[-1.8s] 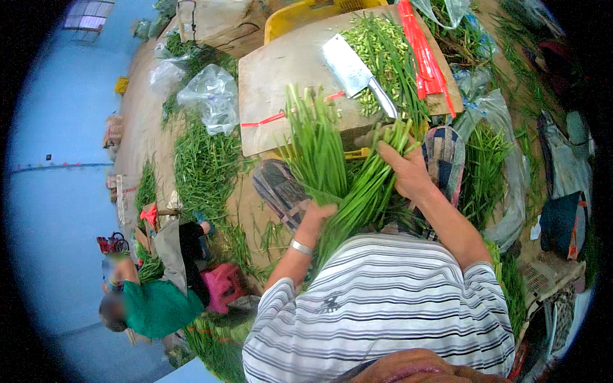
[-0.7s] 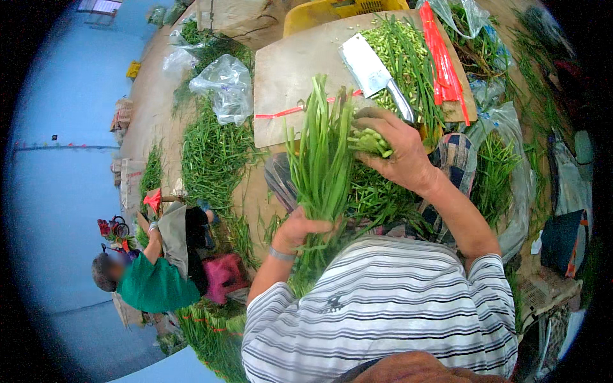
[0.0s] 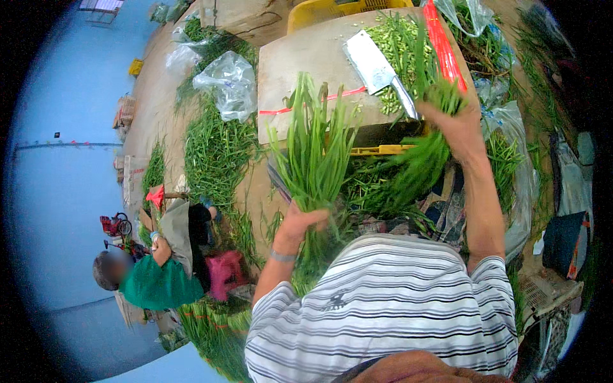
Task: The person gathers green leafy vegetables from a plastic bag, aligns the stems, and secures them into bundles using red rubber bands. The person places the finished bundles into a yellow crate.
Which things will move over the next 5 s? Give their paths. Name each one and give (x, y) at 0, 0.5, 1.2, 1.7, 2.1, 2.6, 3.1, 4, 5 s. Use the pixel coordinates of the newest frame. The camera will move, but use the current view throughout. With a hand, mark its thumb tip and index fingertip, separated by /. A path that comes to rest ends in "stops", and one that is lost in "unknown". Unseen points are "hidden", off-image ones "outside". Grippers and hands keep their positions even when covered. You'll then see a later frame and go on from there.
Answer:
bunch of green chives: (314, 172) (337, 170) (337, 175) (315, 167) (315, 163) (341, 169) (349, 171) (348, 164) (340, 161)
bunch of green chives: (426, 158) (397, 163) (389, 167) (433, 183) (403, 178) (397, 162) (400, 166) (424, 171) (402, 182)
left hand: (329, 211)/(328, 194) (340, 219)/(341, 199) (345, 216)/(342, 198) (330, 202)/(330, 184) (330, 199)/(330, 183) (350, 214)/(347, 193) (353, 216)/(349, 192) (326, 205)/(325, 174) (309, 191)/(308, 160)
right hand: (416, 116)/(417, 102) (381, 148)/(381, 129) (378, 150)/(378, 135) (451, 117)/(445, 108) (371, 155)/(372, 143) (376, 119)/(377, 115) (381, 131)/(382, 112) (409, 126)/(404, 117) (375, 139)/(376, 135)

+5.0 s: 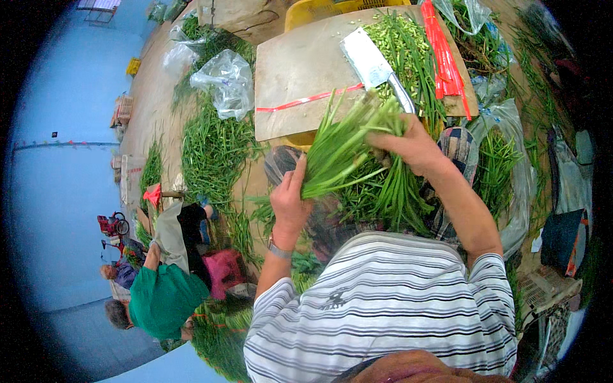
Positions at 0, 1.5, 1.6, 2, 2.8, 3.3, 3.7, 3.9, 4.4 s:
bunch of green chives: (335, 158) (328, 158) (315, 158) (324, 158) (332, 161) (287, 155) (328, 163) (304, 158) (321, 157)
bunch of green chives: (397, 177) (408, 162) (426, 164) (411, 162) (396, 169) (399, 184) (412, 170) (428, 178) (395, 175)
left hand: (305, 188)/(303, 157) (306, 190)/(305, 161) (299, 190)/(295, 165) (301, 190)/(300, 162) (301, 192)/(309, 157) (297, 183)/(292, 170) (322, 196)/(319, 183) (311, 194)/(310, 181) (327, 194)/(325, 178)
right hand: (370, 134)/(371, 131) (417, 97)/(416, 93) (430, 106)/(429, 102) (386, 122)/(394, 96) (369, 132)/(379, 124) (383, 184)/(382, 167) (386, 107)/(389, 108) (422, 120)/(422, 113) (364, 131)/(361, 124)

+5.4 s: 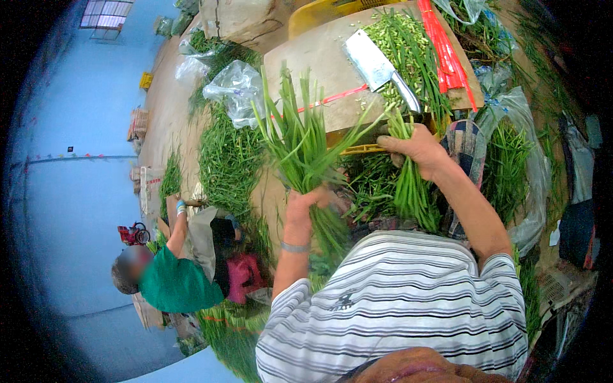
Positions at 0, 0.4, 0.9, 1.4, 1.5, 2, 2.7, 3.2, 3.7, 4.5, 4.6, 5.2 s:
bunch of green chives: (305, 161) (330, 164) (337, 167) (317, 166) (329, 166) (329, 171) (341, 164) (348, 170) (329, 173) (374, 181) stops
bunch of green chives: (410, 177) (406, 175) (404, 175) (408, 161) (400, 164) (408, 155) hidden hidden hidden hidden hidden hidden
left hand: (324, 191)/(324, 178) (345, 197)/(344, 185) (349, 203)/(349, 191) (332, 203)/(337, 187) (339, 205)/(343, 192) (339, 209)/(343, 200) (347, 208)/(354, 202) (353, 213)/(360, 209) (317, 163)/(319, 137) (381, 174)/(390, 154) (383, 173)/(390, 155) (385, 177)/(397, 159)
right hand: (381, 143)/(387, 140) (388, 123)/(391, 121) (392, 119)/(385, 116) (416, 98)/(417, 91) (382, 119)/(384, 113) (391, 118)/(393, 112) (351, 111)/(349, 105) (337, 131)/(335, 121) (317, 139)/(317, 132) (370, 148)/(376, 130) (371, 146)/(376, 131) (366, 132)/(364, 135)

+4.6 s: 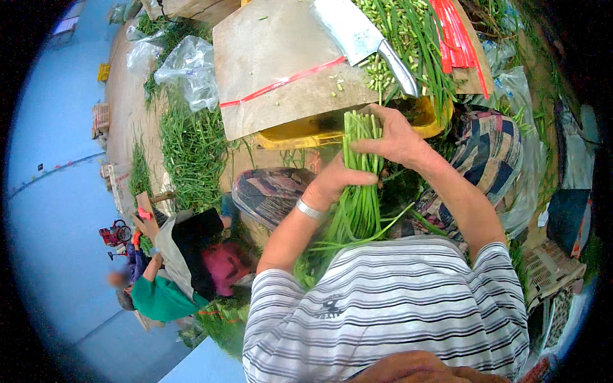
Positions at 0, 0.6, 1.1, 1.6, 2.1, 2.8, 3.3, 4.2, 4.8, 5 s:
bunch of green chives: (360, 187) (362, 197) (361, 198) (360, 191) (359, 187) (369, 191) (318, 195) (212, 251) (301, 167) (333, 143)
left hand: (372, 178)/(378, 148) (375, 188)/(389, 158) (377, 174)/(379, 150) (372, 174)/(378, 145) (370, 166)/(372, 139) (388, 178)/(383, 154) (316, 165)/(314, 139) (198, 249)/(137, 205) (366, 228)/(393, 215) (352, 240)/(363, 213)
right hand: (355, 143)/(360, 119) (350, 130)/(345, 127) (362, 130)/(364, 123) (363, 119)/(364, 82) (374, 128)/(380, 112) (397, 66)/(400, 59) (555, 78)/(548, 58) (365, 177)/(372, 176) (325, 179)/(314, 183) (342, 149)/(330, 156)

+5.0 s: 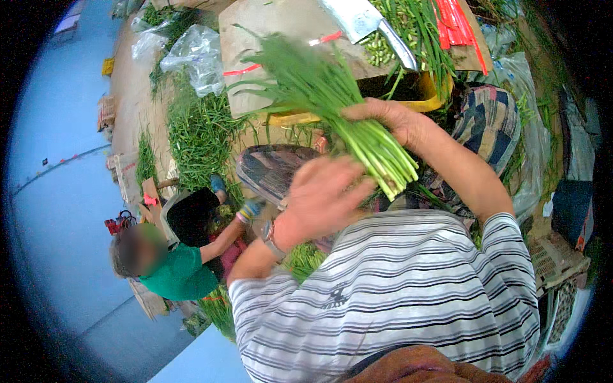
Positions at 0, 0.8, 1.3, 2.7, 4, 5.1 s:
bunch of green chives: (333, 110) (268, 125) (266, 114) (250, 134) (267, 124) (279, 127)
left hand: (354, 207)/(364, 176) (251, 112)/(265, 100) (269, 110)/(274, 94) (227, 129)/(223, 112) (246, 116)/(250, 102) (258, 124)/(253, 100)
right hand: (342, 115)/(331, 124) (386, 148)/(385, 132) (345, 145)/(351, 131) (401, 159)/(393, 152) (383, 173)/(380, 163) (410, 138)/(423, 108)

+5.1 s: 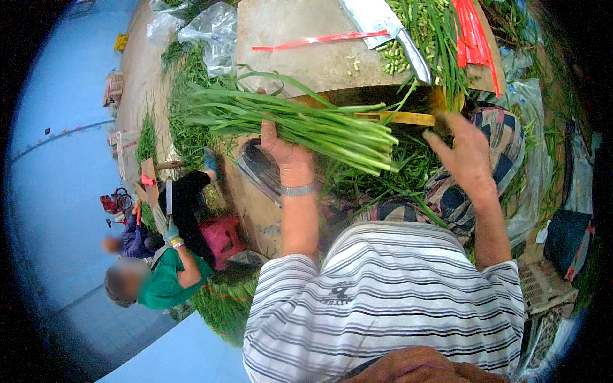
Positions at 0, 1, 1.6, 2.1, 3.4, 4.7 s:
bunch of green chives: (287, 123) (318, 112) (312, 102) (286, 105) (420, 66) (323, 26)
left hand: (267, 117)/(265, 92) (319, 103)/(326, 88) (319, 98)/(325, 86) (263, 94)/(263, 74) (423, 92)/(414, 53) (313, 48)/(306, 45)
right hand: (417, 150)/(433, 122) (369, 163)/(379, 116) (385, 126)/(386, 124) (427, 208)/(428, 160) (410, 151)/(415, 121) (324, 62)/(348, 47)

